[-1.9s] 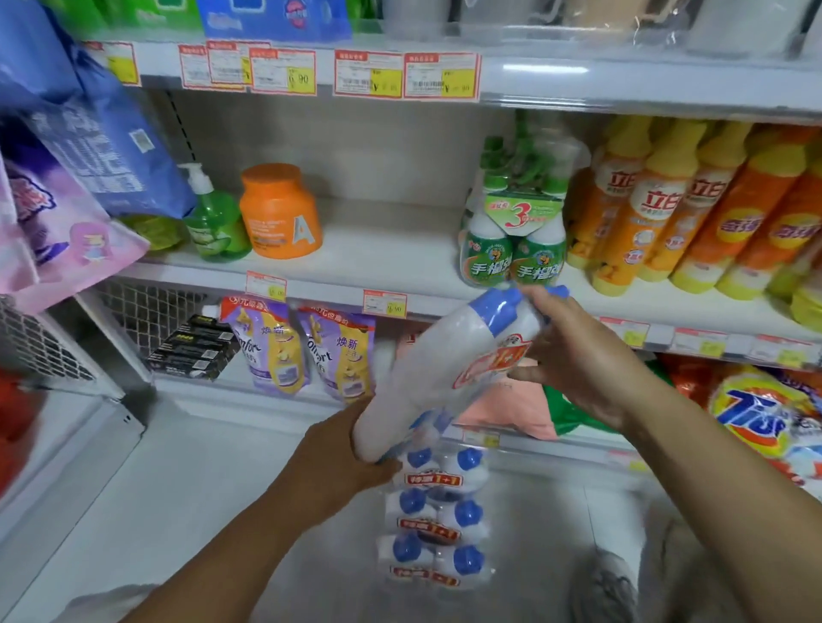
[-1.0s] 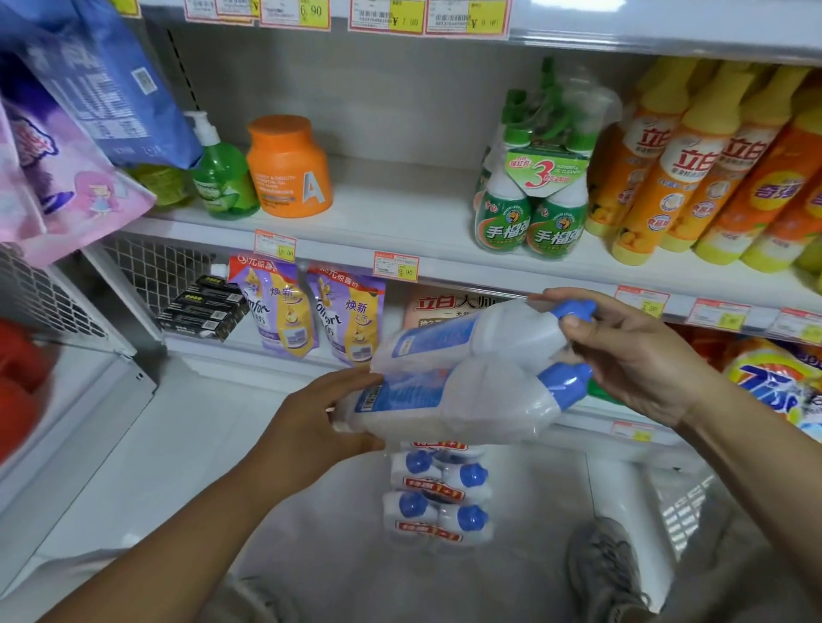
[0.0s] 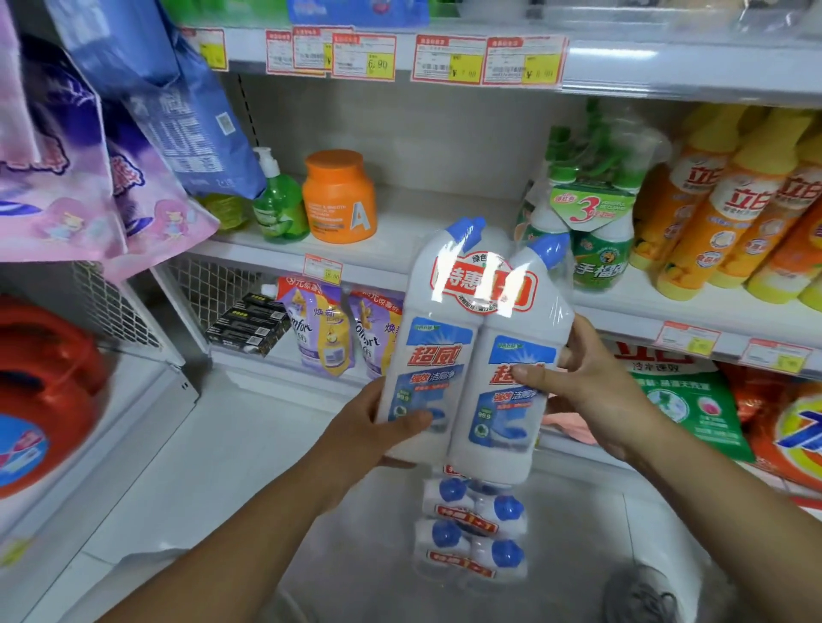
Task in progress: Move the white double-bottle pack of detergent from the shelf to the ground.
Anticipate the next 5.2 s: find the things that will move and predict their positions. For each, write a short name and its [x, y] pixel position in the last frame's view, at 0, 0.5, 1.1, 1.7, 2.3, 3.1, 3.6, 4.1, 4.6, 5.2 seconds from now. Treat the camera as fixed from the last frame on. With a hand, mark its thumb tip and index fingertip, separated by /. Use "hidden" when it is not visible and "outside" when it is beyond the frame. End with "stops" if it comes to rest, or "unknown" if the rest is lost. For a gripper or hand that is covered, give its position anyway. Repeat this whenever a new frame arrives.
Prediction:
white double-bottle detergent pack: [477, 353] [461, 292] [449, 186] [462, 167] [473, 147] [462, 171] [462, 171] [462, 171] [462, 171] hidden
white double-bottle detergent pack: [470, 554] hidden hidden hidden hidden hidden [468, 550] [457, 560] [451, 456] [426, 177]
left hand: [430, 410]/[420, 380] [421, 309]/[413, 312] [427, 237]/[414, 218] [403, 274]/[400, 250] [403, 270]/[397, 254] [403, 290]/[389, 258] [440, 571]/[453, 531] [422, 560]/[413, 504] [435, 446]/[425, 413] [422, 255]/[415, 226]
right hand: [514, 372]/[531, 316] [484, 308]/[488, 285] [456, 213]/[478, 189] [459, 210]/[491, 179] [471, 190]/[499, 167] [462, 227]/[477, 212] [498, 559]/[509, 545] [484, 542]/[486, 522] [518, 414]/[518, 373] [453, 226]/[459, 209]

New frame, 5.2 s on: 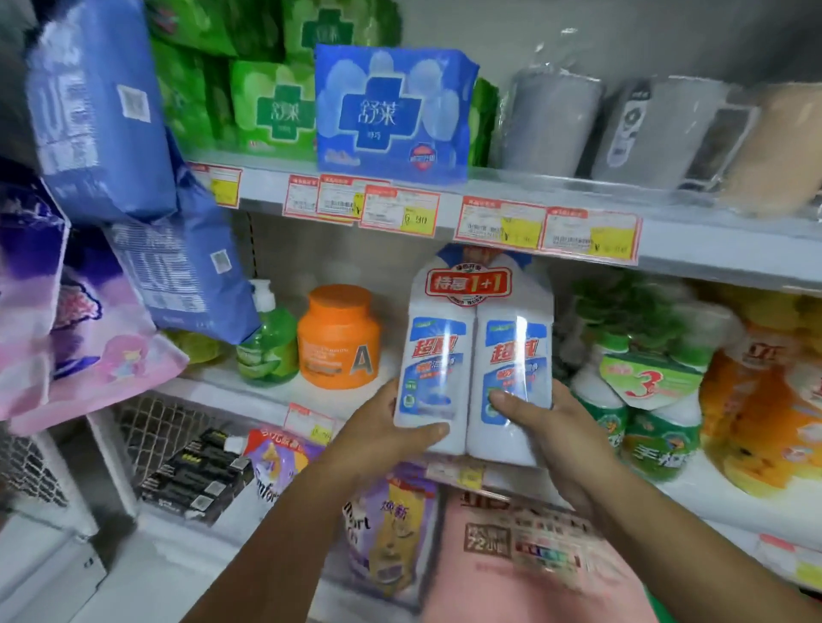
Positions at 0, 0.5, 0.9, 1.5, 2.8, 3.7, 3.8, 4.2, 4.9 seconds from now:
white double-bottle detergent pack: [474, 353] [461, 331] [465, 318] [470, 302] [496, 292] [496, 292] [496, 292] hidden hidden
white double-bottle detergent pack: hidden hidden hidden hidden outside [494, 489] [485, 430] [479, 333] [480, 319]
left hand: [446, 428]/[436, 386] [445, 392]/[415, 345] [409, 442]/[393, 401] [409, 441]/[396, 403] outside [458, 495]/[450, 469] [449, 432]/[442, 414] [382, 427]/[376, 413] [407, 454]/[383, 410]
right hand: [490, 396]/[492, 371] [476, 389]/[498, 364] [475, 371]/[501, 349] [482, 357]/[512, 348] outside [517, 552]/[524, 502] [505, 484]/[509, 442] [483, 365]/[500, 343] [480, 367]/[508, 342]

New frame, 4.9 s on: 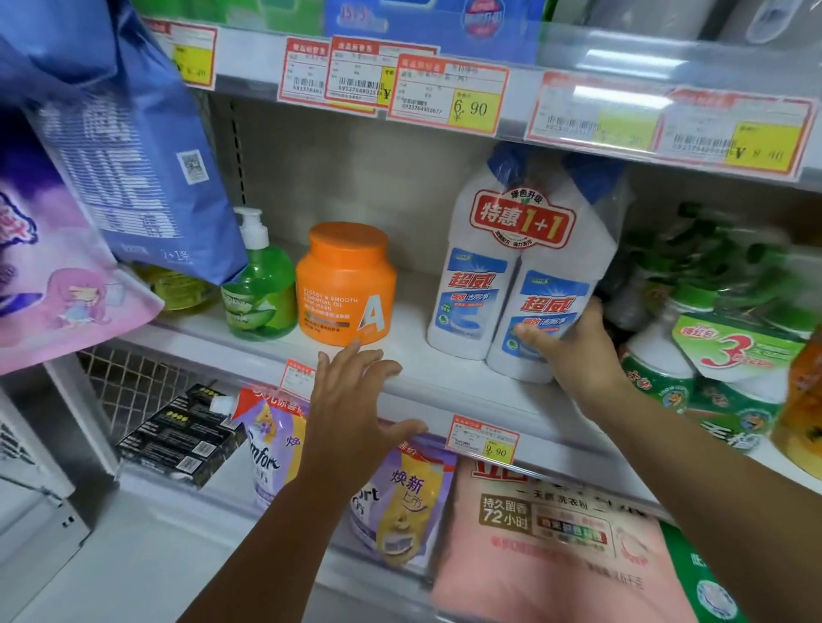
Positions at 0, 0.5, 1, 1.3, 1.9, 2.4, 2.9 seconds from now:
white double-bottle detergent pack: [524, 267] [524, 260] [540, 319] [540, 319] [540, 319] [540, 319] hidden
white double-bottle detergent pack: outside outside outside outside outside [512, 463] [535, 285]
left hand: [424, 424]/[395, 373] [422, 423]/[394, 371] outside/[456, 601] outside outside [471, 443]/[456, 409] [398, 403]/[397, 359]
right hand: [514, 326]/[549, 299] [517, 319]/[554, 301] outside/[614, 611] outside outside [556, 529]/[564, 473] [562, 327]/[576, 306]

